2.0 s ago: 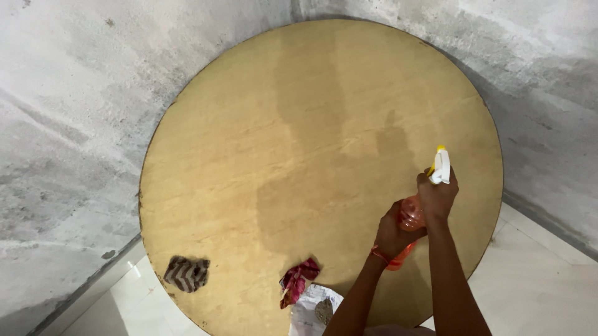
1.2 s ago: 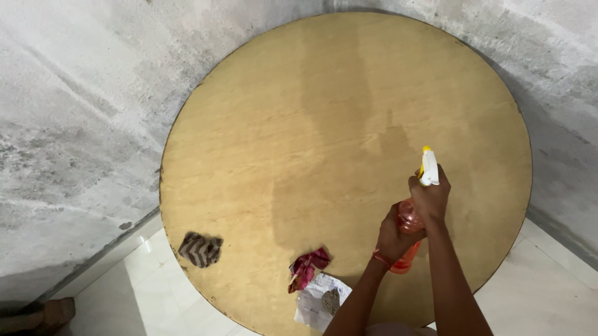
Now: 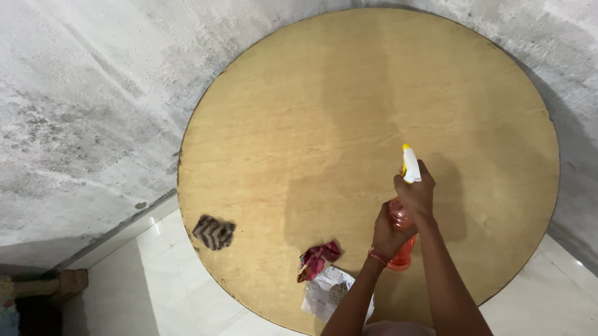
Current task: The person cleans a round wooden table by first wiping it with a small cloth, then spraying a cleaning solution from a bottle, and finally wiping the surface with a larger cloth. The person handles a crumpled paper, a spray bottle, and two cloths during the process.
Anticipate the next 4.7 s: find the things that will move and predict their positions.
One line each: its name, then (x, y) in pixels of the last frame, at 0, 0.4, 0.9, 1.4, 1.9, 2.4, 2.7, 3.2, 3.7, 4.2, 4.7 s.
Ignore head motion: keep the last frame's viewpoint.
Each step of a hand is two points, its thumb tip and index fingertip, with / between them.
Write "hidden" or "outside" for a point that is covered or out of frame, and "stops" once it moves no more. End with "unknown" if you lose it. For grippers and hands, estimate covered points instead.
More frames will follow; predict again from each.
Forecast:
red spray bottle with white and yellow nozzle: (402, 212) (399, 211) (395, 214) (390, 221) (373, 215) (364, 212) (376, 214) (395, 216) (410, 220) (443, 231) (470, 253)
left hand: (421, 224)/(403, 200) (419, 224)/(399, 201) (417, 226)/(390, 204) (413, 230)/(386, 212) (394, 221)/(371, 205) (383, 213)/(364, 203) (393, 214)/(377, 203) (413, 224)/(398, 208) (427, 231)/(412, 209) (459, 251)/(444, 222) (482, 276)/(470, 250)
right hand: (398, 177)/(402, 171) (396, 176)/(400, 171) (388, 180)/(391, 174) (381, 185)/(383, 176) (360, 183)/(362, 173) (347, 180)/(351, 172) (359, 179)/(366, 173) (389, 178)/(395, 171) (413, 180)/(419, 176) (458, 193)/(467, 191) (497, 219)/(508, 221)

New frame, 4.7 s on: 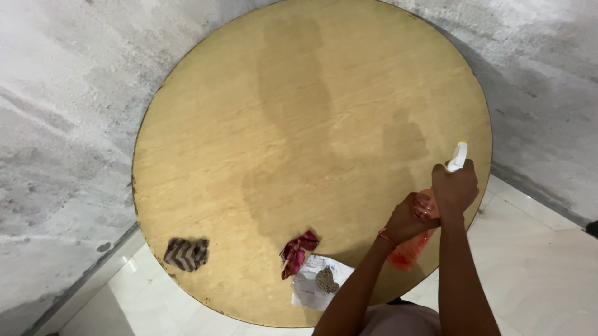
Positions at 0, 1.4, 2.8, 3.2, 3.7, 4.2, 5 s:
red spray bottle with white and yellow nozzle: (427, 205) (324, 201) (339, 194) (347, 193) (370, 202) (341, 211) (369, 215)
left hand: (441, 223)/(427, 203) (344, 196)/(323, 191) (359, 198)/(339, 184) (368, 201)/(346, 184) (385, 204)/(363, 191) (357, 206)/(331, 201) (384, 212)/(363, 206)
right hand: (442, 169)/(451, 168) (300, 175)/(301, 169) (323, 162)/(327, 152) (338, 161)/(342, 154) (352, 164)/(357, 157) (314, 185)/(312, 175) (349, 181)/(352, 173)

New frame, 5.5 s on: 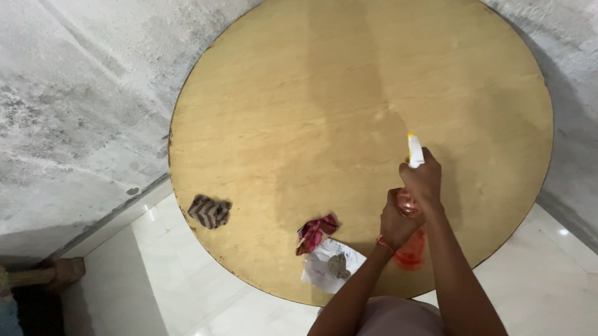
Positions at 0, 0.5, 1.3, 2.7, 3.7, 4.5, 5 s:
red spray bottle with white and yellow nozzle: (409, 203) (412, 186) (446, 181) (396, 196) (356, 195) (367, 188) (384, 185)
left hand: (428, 212)/(405, 192) (436, 196)/(407, 174) (469, 195)/(443, 170) (420, 194)/(390, 187) (376, 194)/(353, 184) (389, 192)/(364, 176) (403, 192)/(382, 177)
right hand: (406, 164)/(409, 160) (409, 150)/(411, 145) (453, 144)/(458, 139) (376, 167)/(376, 158) (337, 167)/(340, 156) (351, 161)/(351, 151) (372, 155)/(377, 148)

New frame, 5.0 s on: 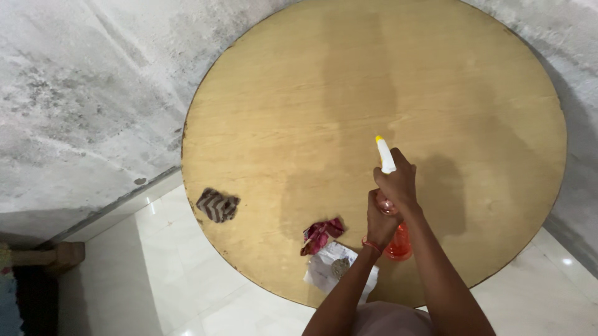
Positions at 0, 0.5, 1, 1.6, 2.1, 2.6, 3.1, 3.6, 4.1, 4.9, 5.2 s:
red spray bottle with white and yellow nozzle: (389, 201) (397, 202) (404, 203) (389, 219) (377, 236) (387, 234) (392, 238) (391, 233) stops
crumpled dark red cloth: (321, 234) (321, 234) (321, 234) (321, 234) (321, 234) (320, 236) (315, 246) (334, 271) (323, 267) (322, 252) (322, 252)
left hand: (407, 209)/(387, 192) (416, 211)/(397, 192) (427, 220)/(399, 190) (406, 236)/(380, 204) (375, 258)/(352, 218) (319, 248)/(320, 238) (314, 259)/(315, 250) (325, 280)/(323, 258) (306, 273)/(296, 246) (202, 223)/(198, 202) (206, 202)/(204, 185)
right hand: (379, 169)/(385, 162) (392, 168)/(397, 163) (406, 177)/(408, 161) (385, 202)/(385, 185) (363, 223)/(380, 210) (370, 229)/(401, 223) (373, 243)/(407, 235) (375, 269)/(414, 258) (319, 263)/(333, 245) (222, 218)/(229, 198) (222, 204)/(229, 188)

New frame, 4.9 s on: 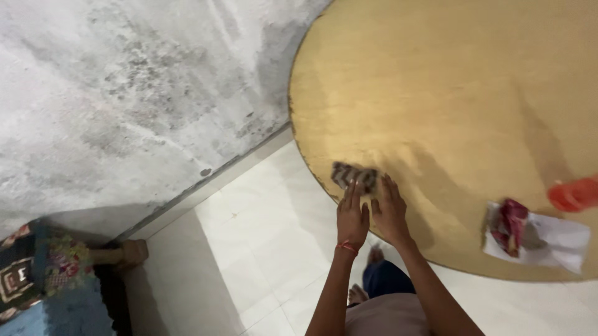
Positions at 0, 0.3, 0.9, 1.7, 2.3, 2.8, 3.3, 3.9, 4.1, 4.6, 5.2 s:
brown zigzag-striped cloth: (354, 178) (355, 184) (360, 145) (363, 119) (382, 133) (392, 148) (384, 152) (382, 148) (383, 135) (390, 129) (433, 101)
left hand: (365, 206)/(358, 183) (352, 185)/(348, 166) (334, 138)/(344, 139) (362, 123)/(359, 113) (350, 114)/(348, 126) (353, 136)/(356, 139) (362, 146)/(362, 139) (375, 143)/(386, 127) (389, 137)/(402, 120) (391, 135)/(397, 126) (396, 92)/(401, 89)
right hand: (375, 200)/(383, 178) (357, 187)/(362, 170) (359, 140)/(362, 144) (368, 120)/(368, 123) (405, 138)/(407, 139) (420, 160)/(425, 162) (403, 167)/(413, 173) (404, 146)/(402, 147) (411, 135)/(411, 132) (420, 122)/(419, 124) (469, 116)/(471, 111)

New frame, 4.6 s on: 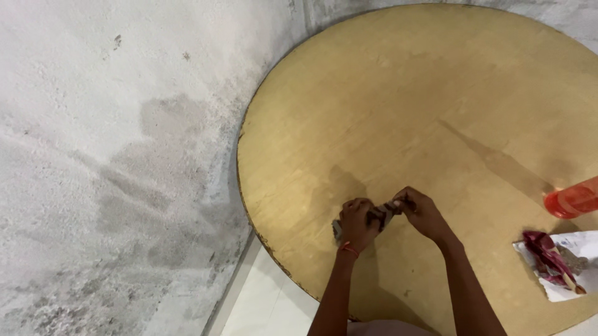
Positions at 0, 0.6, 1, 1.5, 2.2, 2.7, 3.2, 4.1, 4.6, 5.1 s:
brown zigzag-striped cloth: (370, 218) (399, 181) (390, 219) (395, 226) (391, 223) (397, 219) (402, 222) (401, 231) (320, 252) (358, 223)
left hand: (373, 220)/(373, 209) (357, 186)/(361, 182) (364, 244)/(362, 240) (370, 220)/(371, 213) (369, 219)/(368, 221) (377, 211)/(375, 202) (377, 228)/(373, 223) (318, 249)/(319, 244) (296, 264)/(284, 251) (277, 250)/(264, 237)
right hand: (397, 202)/(396, 203) (442, 181)/(440, 176) (429, 252)/(425, 251) (432, 220)/(437, 215) (413, 225)/(414, 225) (426, 216)/(418, 212) (411, 220)/(413, 217) (377, 244)/(384, 219) (313, 276)/(300, 255) (340, 234)/(343, 210)

